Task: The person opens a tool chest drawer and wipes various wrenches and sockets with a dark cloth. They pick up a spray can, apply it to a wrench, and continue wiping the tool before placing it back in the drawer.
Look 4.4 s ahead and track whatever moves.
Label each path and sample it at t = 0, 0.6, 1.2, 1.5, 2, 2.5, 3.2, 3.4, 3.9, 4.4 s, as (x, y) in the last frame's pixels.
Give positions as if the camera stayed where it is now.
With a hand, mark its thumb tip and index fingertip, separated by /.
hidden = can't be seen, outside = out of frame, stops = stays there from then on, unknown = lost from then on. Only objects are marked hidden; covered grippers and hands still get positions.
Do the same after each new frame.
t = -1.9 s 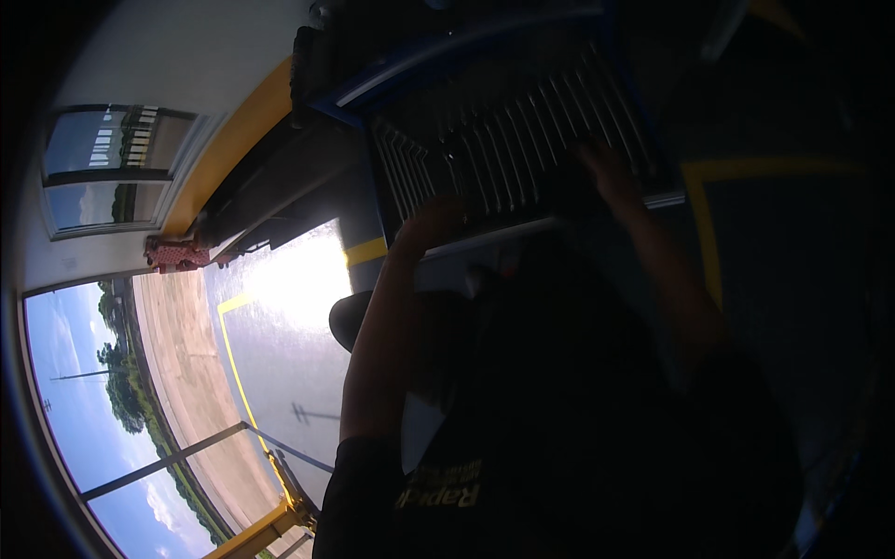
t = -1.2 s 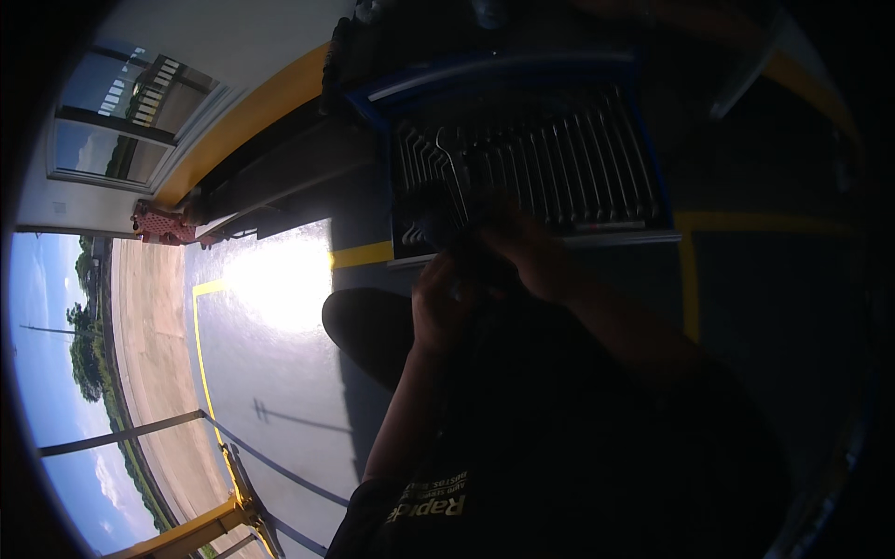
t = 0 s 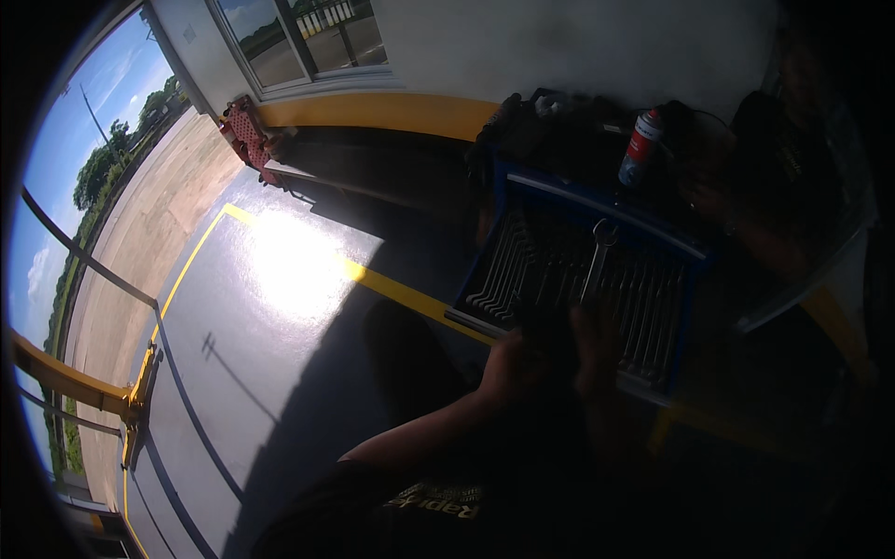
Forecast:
dark cloth: (554, 342) (520, 355) (564, 339) (542, 354) (556, 355) (558, 355) (557, 352) (548, 343) (565, 359) (552, 347)
smaller silver combination wrench: (593, 277) (486, 325) (505, 316) (503, 316) (515, 312) (533, 309) (531, 302) (527, 303) (516, 306) (505, 309)
left hand: (547, 357)/(545, 344) (513, 298)/(524, 309) (489, 297)/(508, 304) (492, 298)/(506, 305) (507, 292)/(525, 298) (527, 290)/(543, 300) (526, 294)/(539, 296) (552, 308)/(554, 303) (527, 308)/(542, 312) (513, 318)/(506, 302)
right hand: (579, 307)/(569, 301) (521, 332)/(524, 327) (578, 298)/(550, 303) (547, 325)/(548, 323) (565, 332)/(568, 320) (572, 352)/(566, 328) (567, 345)/(565, 326) (544, 364)/(543, 343) (584, 326)/(569, 320) (582, 321)/(559, 319)

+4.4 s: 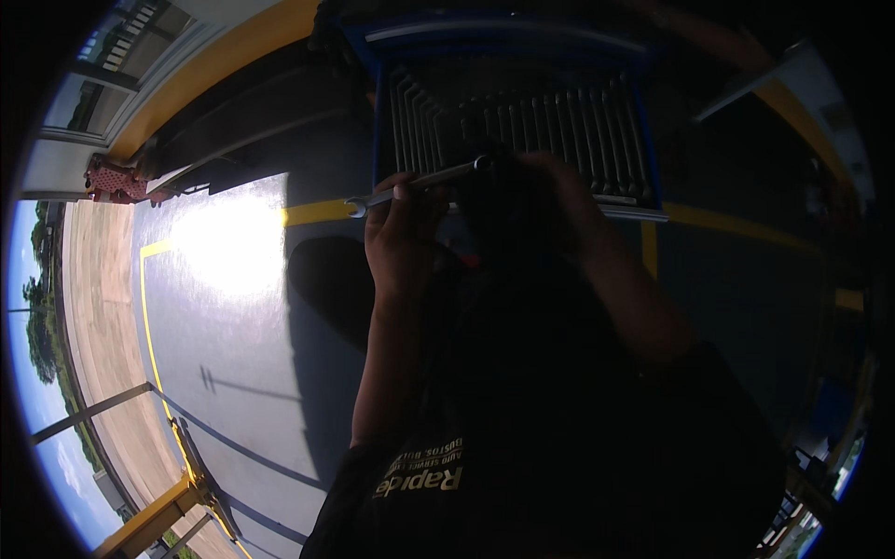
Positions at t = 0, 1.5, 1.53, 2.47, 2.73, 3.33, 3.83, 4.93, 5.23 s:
dark cloth: (501, 203) (467, 228) (469, 220) (471, 228) (483, 225) (496, 214) (499, 201) (575, 160) (555, 171)
smaller silver combination wrench: (420, 183) (410, 170) (412, 169) (430, 226) (439, 203) (457, 201) (463, 202) (453, 166) (449, 158)
left hand: (434, 191)/(417, 175) (409, 163)/(424, 158) (411, 164)/(425, 160) (442, 227)/(452, 232) (464, 213)/(452, 192) (471, 210)/(462, 206) (451, 219)/(451, 217) (441, 201)/(447, 186) (451, 166)/(440, 161)
right hand: (523, 156)/(493, 164) (481, 209)/(477, 199) (488, 202)/(486, 191) (481, 187)/(468, 201) (481, 180)/(468, 192) (491, 224)/(480, 186) (500, 198)/(495, 178) (613, 128)/(611, 123) (584, 159)/(595, 153)

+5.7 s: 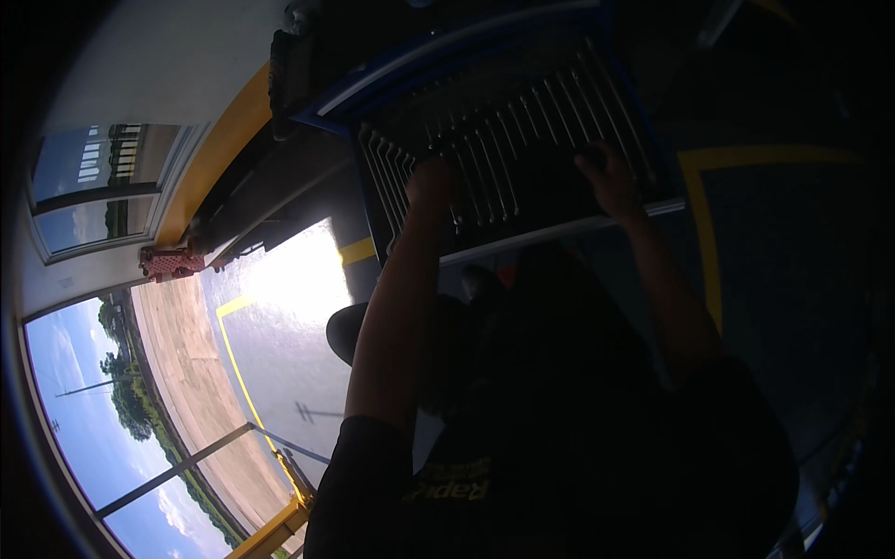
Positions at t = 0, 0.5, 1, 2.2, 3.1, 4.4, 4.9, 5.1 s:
dark cloth: (552, 179) (548, 176) (553, 178) (545, 175) (577, 216) (435, 244) (432, 272) (428, 270)
larger silver combination wrench: hidden hidden hidden (450, 184) (446, 186) (453, 208) (400, 220) (390, 241)
left hand: (449, 184)/(443, 178) (446, 184)/(435, 183) (459, 176)/(432, 177) (468, 229)/(472, 222) (476, 273)/(476, 268) (498, 297)/(485, 303) (403, 282)/(417, 275) (392, 256)/(414, 240)
right hand: (575, 158)/(588, 141) (573, 154)/(586, 137) (575, 153)/(591, 138) (562, 154)/(574, 130) (568, 167)/(536, 162) (426, 219)/(439, 211) (432, 260)/(429, 245) (431, 269)/(429, 250)

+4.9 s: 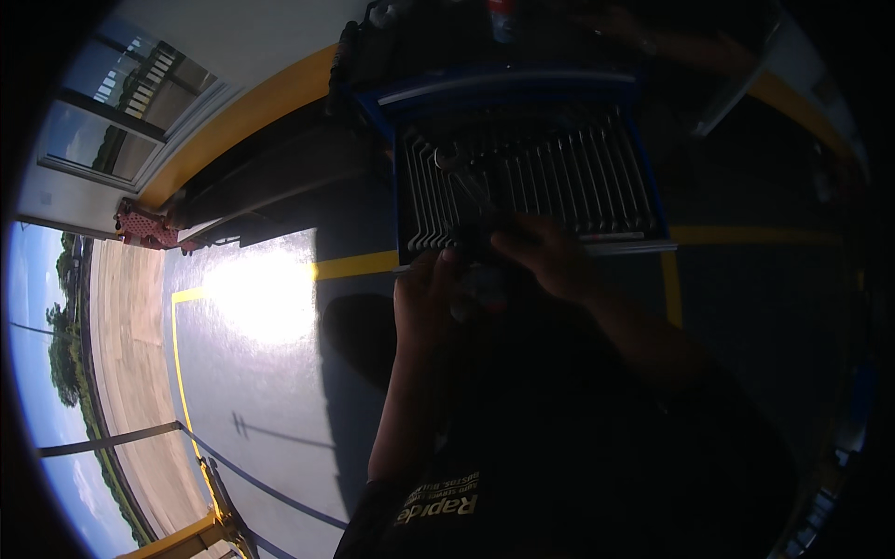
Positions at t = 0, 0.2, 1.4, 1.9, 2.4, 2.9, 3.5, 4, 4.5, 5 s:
dark cloth: (482, 254) (480, 251) (427, 193) (477, 225) (484, 238) (470, 207) (412, 183) (423, 190) (420, 185) (398, 192)
larger silver combination wrench: (471, 196) (452, 214) (417, 200) (448, 193) (468, 217) (454, 179) (413, 200) (422, 196) (420, 192) (407, 211)
red and white brake cleaner spray can: (501, 15) (501, 15) (501, 15) (501, 15) (501, 15) (501, 15) (501, 15) (510, 6) (554, 89) (486, 248)
left hand: (462, 252)/(465, 256) (459, 224)/(470, 223) (427, 183)/(453, 191) (435, 190)/(450, 192) (430, 197)/(446, 199) (442, 200)/(475, 191) (414, 190)/(418, 183) (421, 191)/(433, 184) (412, 193)/(422, 181) (405, 204)/(410, 193)
right hand: (492, 239)/(482, 231) (488, 248)/(480, 236) (423, 194)/(420, 162) (476, 211)/(475, 193) (490, 186)/(478, 198) (461, 191)/(466, 162) (446, 124)/(461, 92) outside (562, 47)/(590, 2) (451, 245)/(440, 176)

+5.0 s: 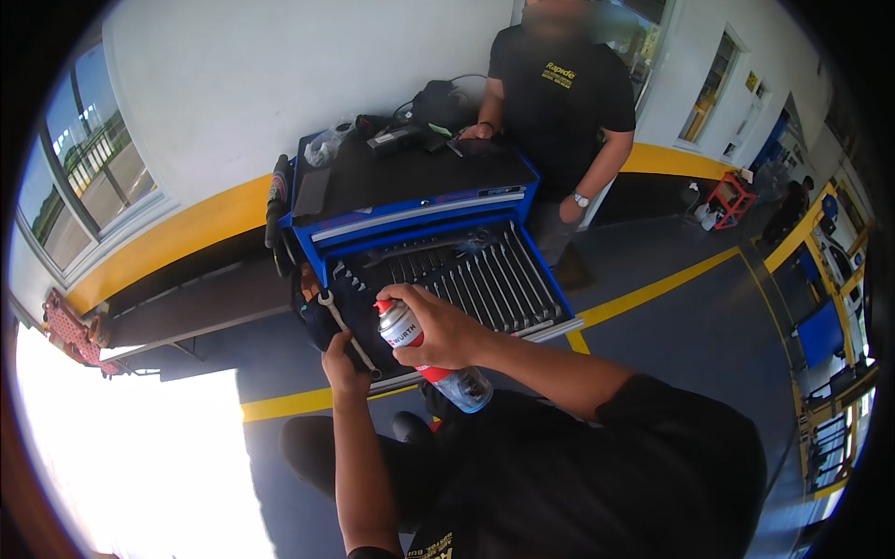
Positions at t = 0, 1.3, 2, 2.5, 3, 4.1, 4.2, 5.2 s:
dark cloth: (340, 319) (346, 328) (350, 325) (350, 322) (352, 321) (348, 325) (348, 323) (317, 343)
larger silver combination wrench: (350, 335) (355, 326) (357, 327) (356, 323) (358, 325) (346, 329) (345, 326) (343, 363)
red and white brake cleaner spray can: (431, 356) (405, 343) (414, 352) (416, 353) (415, 355) (400, 153) stops
left hand: (347, 329)/(351, 319) (323, 316)/(341, 302) (321, 318)/(342, 304) (322, 315)/(340, 301) (322, 315)/(341, 299) (300, 338)/(327, 308) (301, 336)/(324, 307) (295, 327)/(305, 323)
right hand: (403, 355)/(387, 296) (374, 343)/(353, 299) (383, 347)/(364, 303) (385, 351)/(366, 306) (385, 351)/(365, 305) (400, 250)/(394, 223) (404, 332)/(385, 312) (356, 379)/(371, 376)

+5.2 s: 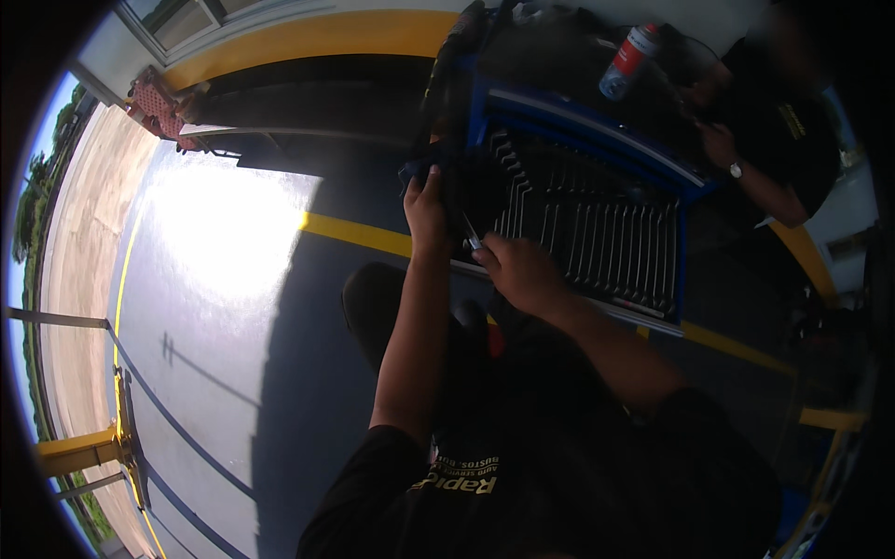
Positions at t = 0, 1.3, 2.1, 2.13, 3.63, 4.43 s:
dark cloth: (447, 193) (474, 198) (501, 252) (495, 252) (495, 260) (530, 280)
larger silver combination wrench: (467, 228) (533, 222) (559, 242) (557, 244) (550, 225) (570, 237)
left hand: (433, 165)/(444, 165) (481, 185)/(481, 173) (477, 237)/(509, 217) (470, 245)/(502, 225) (462, 233)/(489, 218) (507, 268)/(530, 241)
right hand: (474, 252)/(489, 257) (577, 238)/(577, 248) (619, 231)/(617, 227) (619, 233)/(617, 231) (616, 216)/(614, 223) (614, 201)/(609, 203)

